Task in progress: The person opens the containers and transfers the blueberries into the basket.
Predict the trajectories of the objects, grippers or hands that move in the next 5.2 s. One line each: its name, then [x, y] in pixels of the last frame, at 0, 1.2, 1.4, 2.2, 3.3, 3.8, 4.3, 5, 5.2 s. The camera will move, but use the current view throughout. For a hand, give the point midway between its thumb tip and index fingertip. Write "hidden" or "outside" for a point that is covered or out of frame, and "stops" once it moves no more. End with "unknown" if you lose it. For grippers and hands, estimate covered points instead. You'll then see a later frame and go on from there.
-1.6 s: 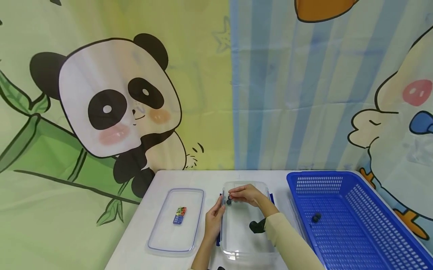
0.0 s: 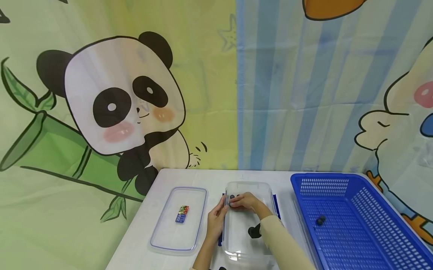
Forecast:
dark blueberry: [231, 205] [328, 212] [334, 222] [342, 229] hidden hidden hidden hidden hidden
right hand: [229, 204] [328, 211] [336, 221] [347, 227] [257, 174] [249, 188] [255, 202] [248, 195] [248, 195]

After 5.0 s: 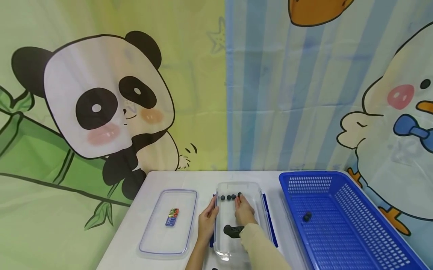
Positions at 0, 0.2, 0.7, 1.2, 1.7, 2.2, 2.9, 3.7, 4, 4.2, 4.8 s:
dark blueberry: [239, 194] [240, 194] [239, 188] [265, 174] [315, 209] [318, 225] [307, 224] stops
right hand: [239, 195] [239, 195] [239, 188] [267, 175] [315, 208] [319, 225] [324, 224] [251, 180] [237, 190] [234, 195] [234, 200]

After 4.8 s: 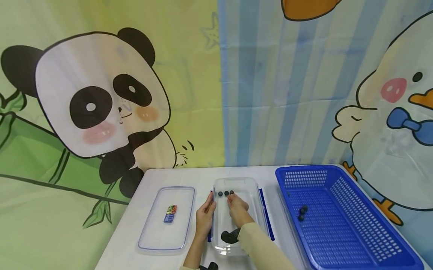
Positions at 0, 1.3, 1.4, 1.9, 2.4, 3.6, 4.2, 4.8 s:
dark blueberry: [231, 193] [232, 185] [230, 183] [241, 196] [309, 210] [306, 218] stops
right hand: [231, 196] [231, 186] [228, 184] [241, 195] [309, 211] [312, 200] [238, 185] [227, 192]

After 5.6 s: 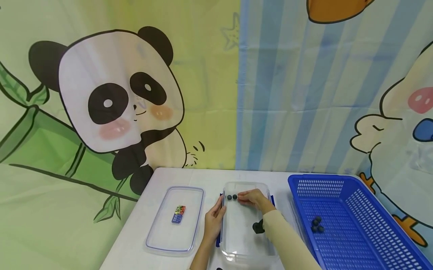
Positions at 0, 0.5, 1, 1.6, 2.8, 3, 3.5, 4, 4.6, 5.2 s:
dark blueberry: [235, 197] [230, 197] [229, 197] [231, 191] [330, 227] [335, 234] [326, 241] hidden hidden hidden
right hand: [237, 197] [232, 198] [228, 197] [232, 191] [332, 227] [337, 235] [338, 237] [303, 208] [233, 200] [231, 201]

